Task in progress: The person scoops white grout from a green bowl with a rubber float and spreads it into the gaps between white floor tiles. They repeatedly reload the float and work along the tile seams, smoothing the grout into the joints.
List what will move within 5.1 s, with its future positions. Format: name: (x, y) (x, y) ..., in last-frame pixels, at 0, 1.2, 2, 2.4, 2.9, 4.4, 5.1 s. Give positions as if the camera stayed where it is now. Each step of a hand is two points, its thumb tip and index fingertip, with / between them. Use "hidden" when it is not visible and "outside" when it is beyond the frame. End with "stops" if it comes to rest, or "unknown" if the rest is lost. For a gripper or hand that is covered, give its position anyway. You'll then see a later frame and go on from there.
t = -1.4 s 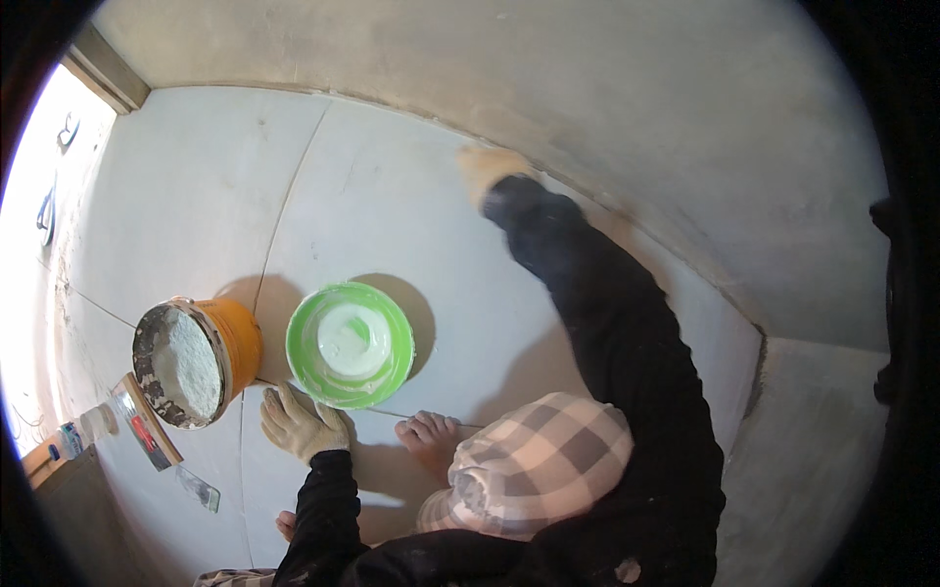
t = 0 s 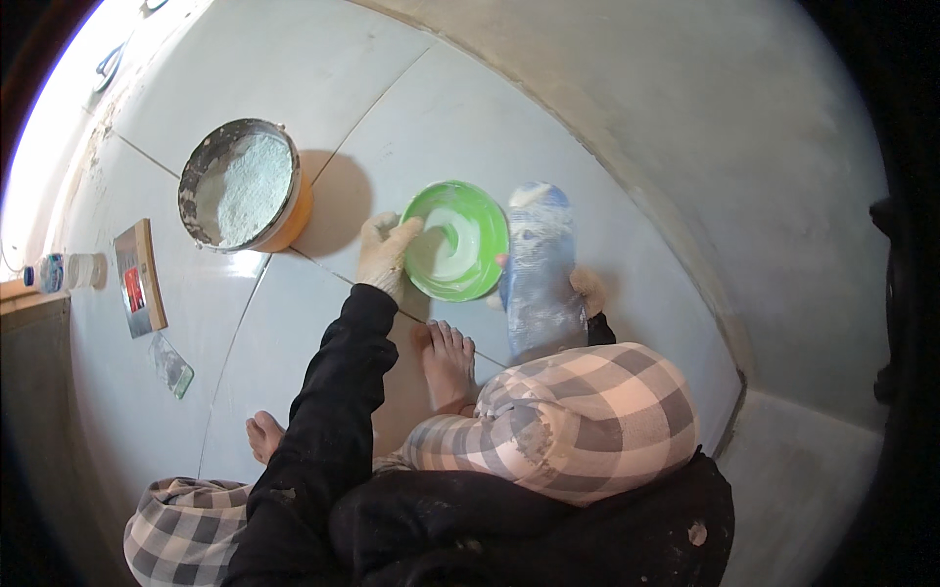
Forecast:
green plastic bowl: (454, 241) (394, 222) (398, 225) (397, 226) (386, 255) (400, 273) (406, 277)
blue rubber flip-flop (grout float): (542, 274) (533, 283) (509, 263) (538, 304) (516, 282) (481, 266) (468, 295)
left hand: (408, 217)/(398, 219) (343, 185)/(346, 195) (357, 203)/(356, 196) (345, 201)/(358, 203) (334, 245)/(351, 234) (364, 224)/(377, 227) (407, 212)/(409, 218)
right hand: (426, 353)/(425, 333) (535, 309)/(506, 267) (500, 276)/(487, 234) (538, 319)/(519, 292) (530, 276)/(510, 255) (489, 279)/(469, 243) (487, 296)/(454, 279)

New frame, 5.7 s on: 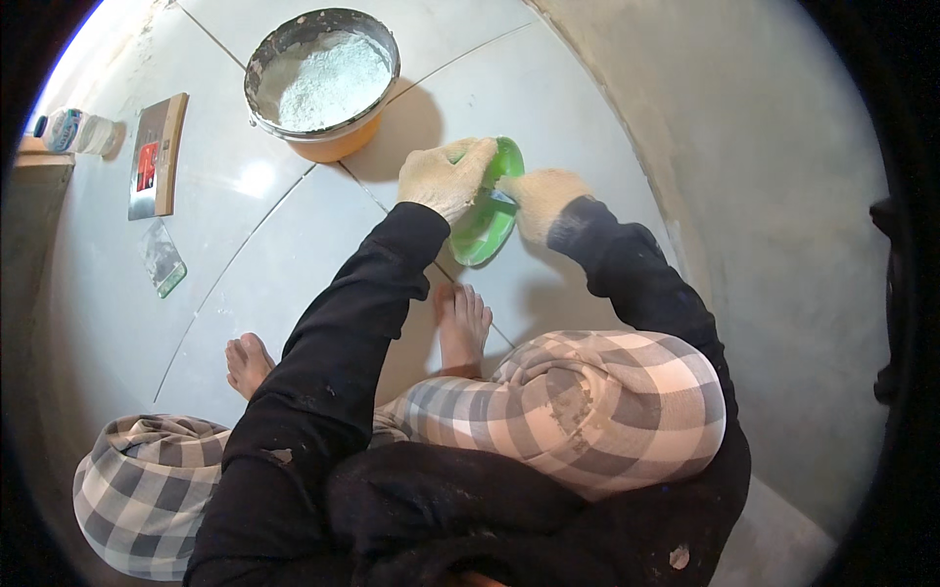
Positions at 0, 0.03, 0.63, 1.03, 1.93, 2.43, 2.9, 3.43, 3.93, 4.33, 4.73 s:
green plastic bowl: (486, 208) (487, 210) (475, 171) (522, 175) (522, 175) (522, 175) (522, 175) (538, 178) (547, 218) (555, 220) (571, 176)
blue rubber flip-flop (grout float): (505, 195) (504, 199) (560, 265) (658, 208) (660, 203) (661, 200) (666, 221) (672, 256) (567, 215) (589, 284) (608, 279)
left hand: (491, 144)/(484, 153) (495, 148)/(486, 155) (404, 149)/(419, 152) (395, 183)/(378, 157) (404, 218)/(368, 176) (394, 217)/(362, 175) (383, 210)/(360, 178) (479, 118)/(484, 148) (528, 155)/(523, 177) (524, 181)/(517, 185) (516, 146)/(505, 135)
right hand: (512, 216)/(498, 205) (514, 221)/(503, 207) (565, 246)/(554, 218) (653, 217)/(667, 185) (681, 233)/(680, 229) (634, 165)/(635, 158) (670, 279)/(668, 274) (671, 255)/(676, 233) (581, 235)/(565, 217) (558, 264)/(557, 255) (616, 256)/(603, 241)

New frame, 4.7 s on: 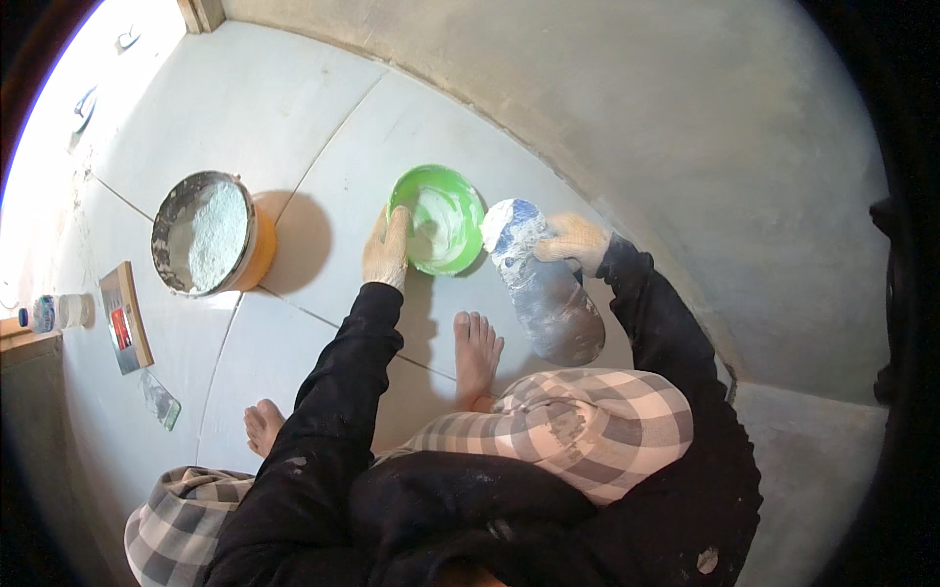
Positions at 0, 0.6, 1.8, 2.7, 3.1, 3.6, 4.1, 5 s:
green plastic bowl: (436, 220) (479, 213) (442, 169) (442, 169) (442, 169) (442, 169) (435, 181) (453, 191)
blue rubber flip-flop (grout float): (540, 282) (509, 285) (587, 209) (611, 223) (604, 207) (631, 241) (576, 239) (581, 280)
left hand: (402, 211)/(397, 203) (429, 216)/(409, 195) (359, 264)/(329, 231) (379, 271)/(347, 238) (374, 274)/(343, 239) (372, 275)/(341, 241) (329, 173)/(345, 176) (384, 215)/(377, 211)
right hand: (533, 258)/(522, 249) (486, 258)/(489, 252) (583, 226)/(585, 187) (612, 224)/(610, 205) (568, 194)/(561, 179) (598, 214)/(587, 203) (551, 203)/(549, 189) (586, 248)/(577, 244)

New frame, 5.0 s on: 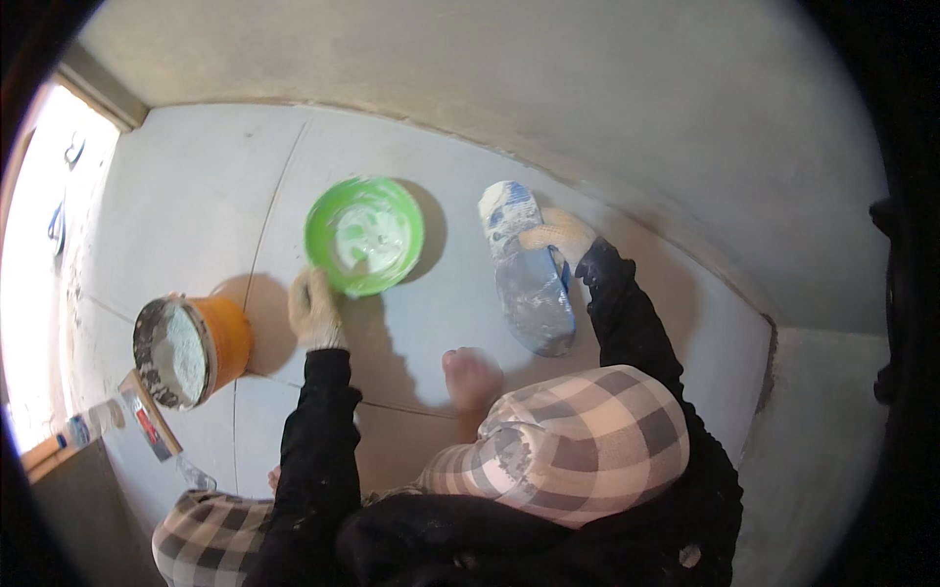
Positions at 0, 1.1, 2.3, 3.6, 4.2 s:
green plastic bowl: (364, 236) (361, 251) (361, 251) (393, 242) (394, 242)
blue rubber flip-flop (grout float): (526, 267) (507, 179) (465, 174) (470, 227) (486, 266)
left hand: (318, 275)/(314, 271) (340, 337)/(315, 320) (343, 338)/(317, 320) (333, 228)/(343, 217) (338, 233)/(348, 222)
right hand: (519, 236)/(514, 230) (462, 179)/(464, 169) (412, 182)/(412, 176) (469, 253)/(438, 232) (487, 260)/(472, 241)

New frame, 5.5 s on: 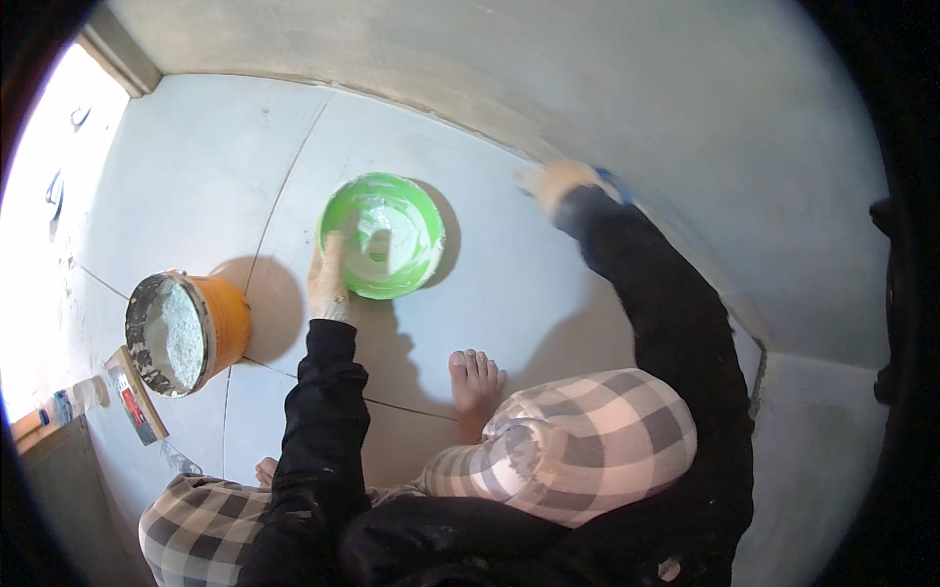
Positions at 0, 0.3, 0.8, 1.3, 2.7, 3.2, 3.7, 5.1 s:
green plastic bowl: (382, 236) (381, 251) (406, 252) (406, 249) (395, 261) stops
blue rubber flip-flop (grout float): (585, 183) (506, 141) (424, 224) (476, 261) hidden (613, 224) (625, 243) (581, 205)
left hand: (327, 236)/(335, 224) (311, 241)/(339, 227) (376, 218)/(365, 211) (384, 214)/(373, 204) (342, 313)/(307, 290) (336, 311)/(298, 289) (327, 309)/(292, 288) (326, 304)/(288, 285)
right hand: (537, 188)/(531, 187) (436, 157)/(440, 156) (453, 235)/(429, 218) (469, 263)/(439, 258) (622, 238)/(623, 230) (589, 218)/(594, 203) (602, 241)/(598, 228) (538, 211)/(538, 197)

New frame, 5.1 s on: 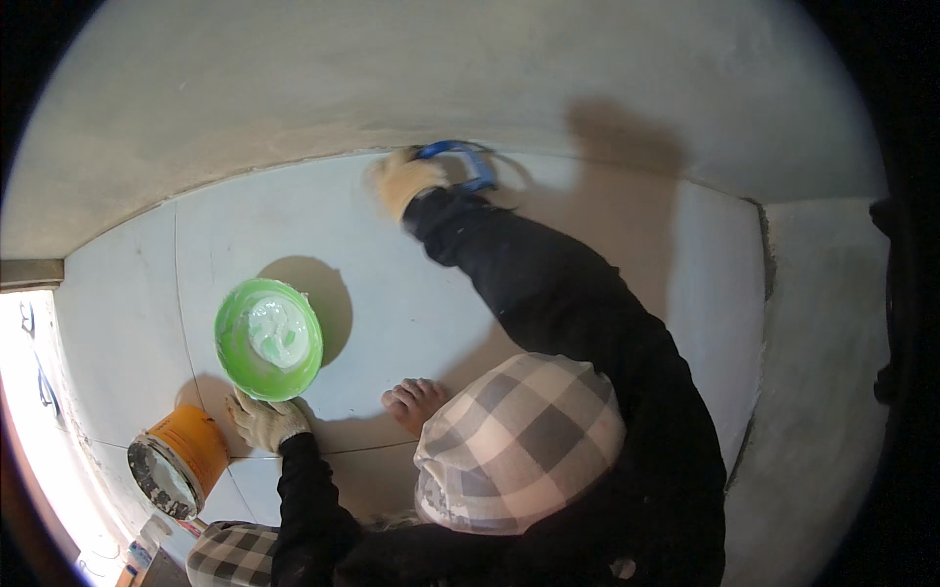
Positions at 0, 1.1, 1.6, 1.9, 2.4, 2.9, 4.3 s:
green plastic bowl: (269, 339) (301, 326) (284, 333) (268, 337) (291, 339) (295, 338) (315, 363)
blue rubber flip-flop (grout float): (446, 166) (423, 306) (350, 372) (331, 386) (413, 309) (452, 307) (411, 306)
left hand: (265, 385)/(231, 384) (242, 331)/(262, 306) (216, 324)/(253, 300) (202, 332)/(235, 309) (222, 333)/(253, 310) (231, 327)/(258, 313) (336, 575)/(317, 556)
right hand: (406, 197)/(401, 182) (431, 298)/(408, 299) (435, 351)/(417, 334) (389, 352)/(368, 332) (409, 332)/(375, 280) (469, 335)/(422, 321) (414, 324)/(390, 274)

